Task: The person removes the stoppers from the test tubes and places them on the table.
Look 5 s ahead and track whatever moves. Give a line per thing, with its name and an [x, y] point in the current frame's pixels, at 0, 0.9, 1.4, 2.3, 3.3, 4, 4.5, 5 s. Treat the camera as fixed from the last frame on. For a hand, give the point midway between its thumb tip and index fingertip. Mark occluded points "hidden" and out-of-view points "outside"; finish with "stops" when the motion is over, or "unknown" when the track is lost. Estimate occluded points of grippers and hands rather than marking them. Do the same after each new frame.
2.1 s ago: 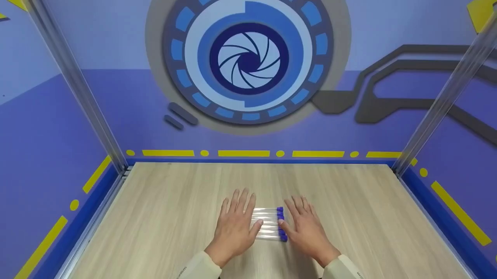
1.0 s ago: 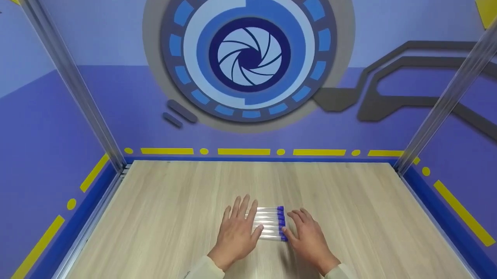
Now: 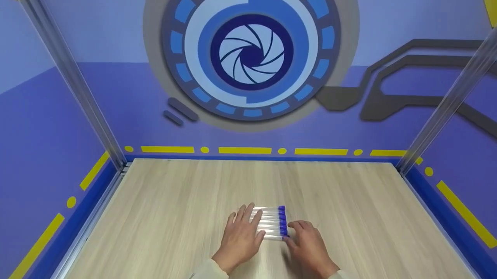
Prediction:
left hand: [265, 223] [264, 231] [266, 236] [268, 240] [269, 241] [274, 239] stops

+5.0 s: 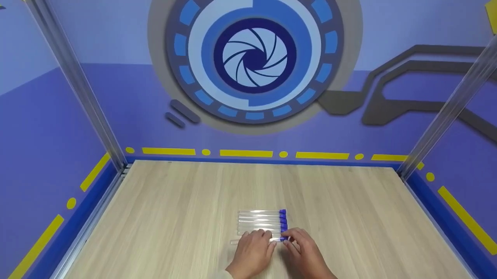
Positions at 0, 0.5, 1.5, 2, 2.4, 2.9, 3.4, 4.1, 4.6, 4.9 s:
blue stopper: [284, 239] [286, 237] [286, 238] [287, 238] [287, 240] [289, 239] [289, 238] [292, 238] [295, 236] [297, 235]
right hand: [285, 241] [286, 238] [289, 239] [289, 239] [289, 240] [289, 240] [292, 238] [293, 240] [297, 239] [299, 238]

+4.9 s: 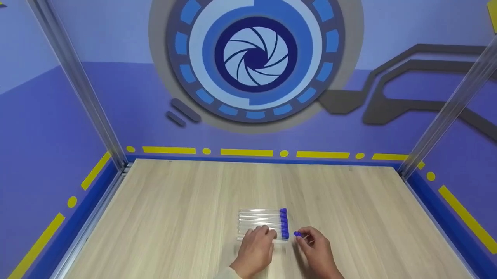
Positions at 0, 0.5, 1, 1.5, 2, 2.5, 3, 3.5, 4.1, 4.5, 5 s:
right hand: [300, 237] [301, 237] [304, 238] [304, 239] [304, 239] [303, 240] [297, 238] [291, 241] stops

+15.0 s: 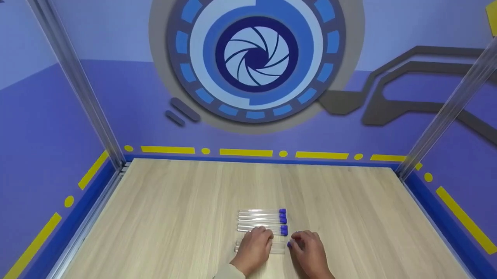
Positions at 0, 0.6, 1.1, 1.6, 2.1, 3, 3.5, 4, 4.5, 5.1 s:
left hand: [274, 242] [273, 238] [268, 233] [264, 230] [265, 230] [266, 233] [266, 233] [268, 233] [270, 232] [273, 233]
right hand: [293, 242] [293, 239] [292, 239] [292, 237] [291, 237] [288, 237] [290, 236] stops

